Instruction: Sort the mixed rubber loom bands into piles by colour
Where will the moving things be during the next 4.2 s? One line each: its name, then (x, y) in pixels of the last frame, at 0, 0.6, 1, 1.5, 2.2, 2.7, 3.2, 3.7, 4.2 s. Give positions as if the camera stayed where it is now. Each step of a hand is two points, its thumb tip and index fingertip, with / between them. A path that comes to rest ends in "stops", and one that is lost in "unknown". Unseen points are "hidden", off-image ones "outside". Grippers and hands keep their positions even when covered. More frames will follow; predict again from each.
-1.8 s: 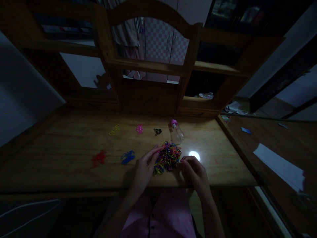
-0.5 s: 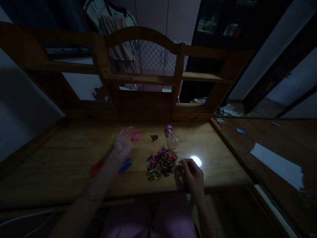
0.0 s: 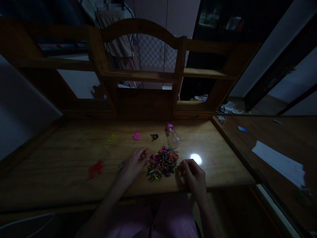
red loom band: hidden hidden hidden hidden (154, 158) (163, 166) (154, 173) (92, 167) (88, 165)
blue loom band: hidden hidden hidden hidden hidden hidden (156, 174) (117, 167) hidden
left hand: (149, 157)/(150, 151) (129, 165)/(130, 162) (146, 158)/(150, 154) (150, 158)/(151, 158) (155, 159)/(152, 159) (164, 165)/(160, 164) (153, 174)/(153, 173) (96, 171)/(95, 170) (89, 164)/(89, 163)
right hand: (185, 162)/(182, 165) (184, 162)/(182, 166) (184, 163)/(182, 166) (184, 162)/(182, 166) (184, 162)/(183, 166) (168, 172)/(167, 167) (159, 177)/(156, 176) (121, 169)/(117, 169) (129, 165)/(125, 163)

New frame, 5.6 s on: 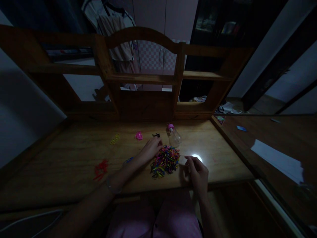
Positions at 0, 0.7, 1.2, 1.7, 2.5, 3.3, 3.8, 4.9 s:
yellow loom band: hidden hidden hidden (159, 174) (159, 170) (143, 148) (113, 138) hidden
left hand: (162, 146)/(163, 146) (158, 166)/(162, 165) (159, 167)/(165, 167) (158, 170)/(159, 173) (159, 168)/(160, 170) (141, 151)/(142, 149) (114, 136)/(114, 135) (160, 170)/(160, 171)
right hand: (190, 159)/(186, 159) (188, 159)/(185, 159) (188, 159)/(185, 159) (187, 159)/(185, 159) (188, 159)/(185, 159) (181, 158)/(179, 157) (187, 156)/(184, 156) (187, 155)/(184, 156)

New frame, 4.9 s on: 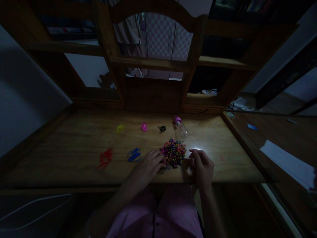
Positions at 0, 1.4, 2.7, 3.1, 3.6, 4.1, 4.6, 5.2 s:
left hand: (165, 164)/(165, 165) (169, 159)/(172, 157) (166, 155)/(167, 156) (163, 157)/(162, 157) (158, 157)/(159, 157) (159, 159)/(159, 159) (158, 159)/(159, 159) (157, 159)/(162, 158)
right hand: (195, 152)/(191, 152) (196, 152)/(191, 152) (176, 161)/(175, 160) (180, 158)/(179, 159) (180, 164)/(178, 163) (184, 164)/(184, 162) (180, 170)/(177, 166) (184, 166)/(181, 164)

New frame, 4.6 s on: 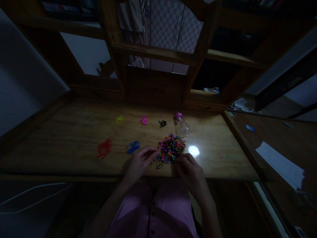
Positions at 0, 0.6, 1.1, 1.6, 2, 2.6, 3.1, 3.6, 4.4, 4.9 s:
small bunch of yellow loom bands: hidden hidden hidden hidden hidden (152, 154) (152, 151) (150, 150) (158, 158) (111, 119)
left hand: (158, 153)/(159, 153) (157, 153)/(162, 152) (157, 165)/(161, 165) (158, 166)/(162, 167) (157, 165)/(162, 164) (153, 150)/(153, 148) (150, 149)/(153, 144) (148, 148)/(152, 143) (158, 152)/(162, 147) (109, 116)/(112, 112)
right hand: (179, 165)/(176, 161) (183, 161)/(181, 160) (181, 162)/(178, 160) (183, 154)/(181, 151) (179, 152)/(178, 151) (180, 150)/(178, 148) (185, 145)/(182, 142) (184, 141)/(182, 139) (169, 162)/(156, 153) (194, 155)/(190, 147)

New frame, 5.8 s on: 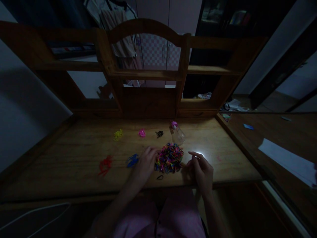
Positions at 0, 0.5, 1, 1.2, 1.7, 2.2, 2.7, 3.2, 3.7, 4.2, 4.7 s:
pink loom band: hidden hidden hidden hidden (160, 156) (159, 153) (155, 154) (139, 134) hidden hidden hidden
left hand: (159, 155)/(164, 152) (163, 153)/(165, 154) (162, 152)/(162, 154) (161, 153)/(160, 155) (161, 157)/(162, 158) (161, 154)/(159, 155) (157, 153)/(156, 149) (136, 134)/(134, 130) (135, 124)/(140, 123) (165, 148)/(172, 146) (173, 152)/(183, 150)

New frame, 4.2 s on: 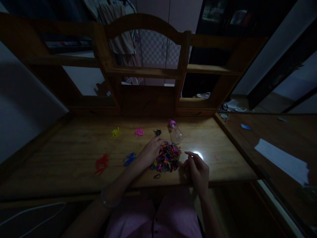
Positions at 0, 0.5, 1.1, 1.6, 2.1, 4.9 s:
red loom band: hidden hidden (169, 147) (169, 147) (180, 159) (96, 165)
left hand: (163, 147)/(170, 145) (170, 150)/(181, 149) (170, 149)/(169, 149) (168, 151)/(170, 143) (181, 160)/(182, 151) unknown
right hand: (191, 157)/(187, 153) (191, 158)/(187, 153) (191, 157)/(187, 153) (191, 157)/(186, 153) (181, 164)/(180, 161) (91, 168)/(96, 157)

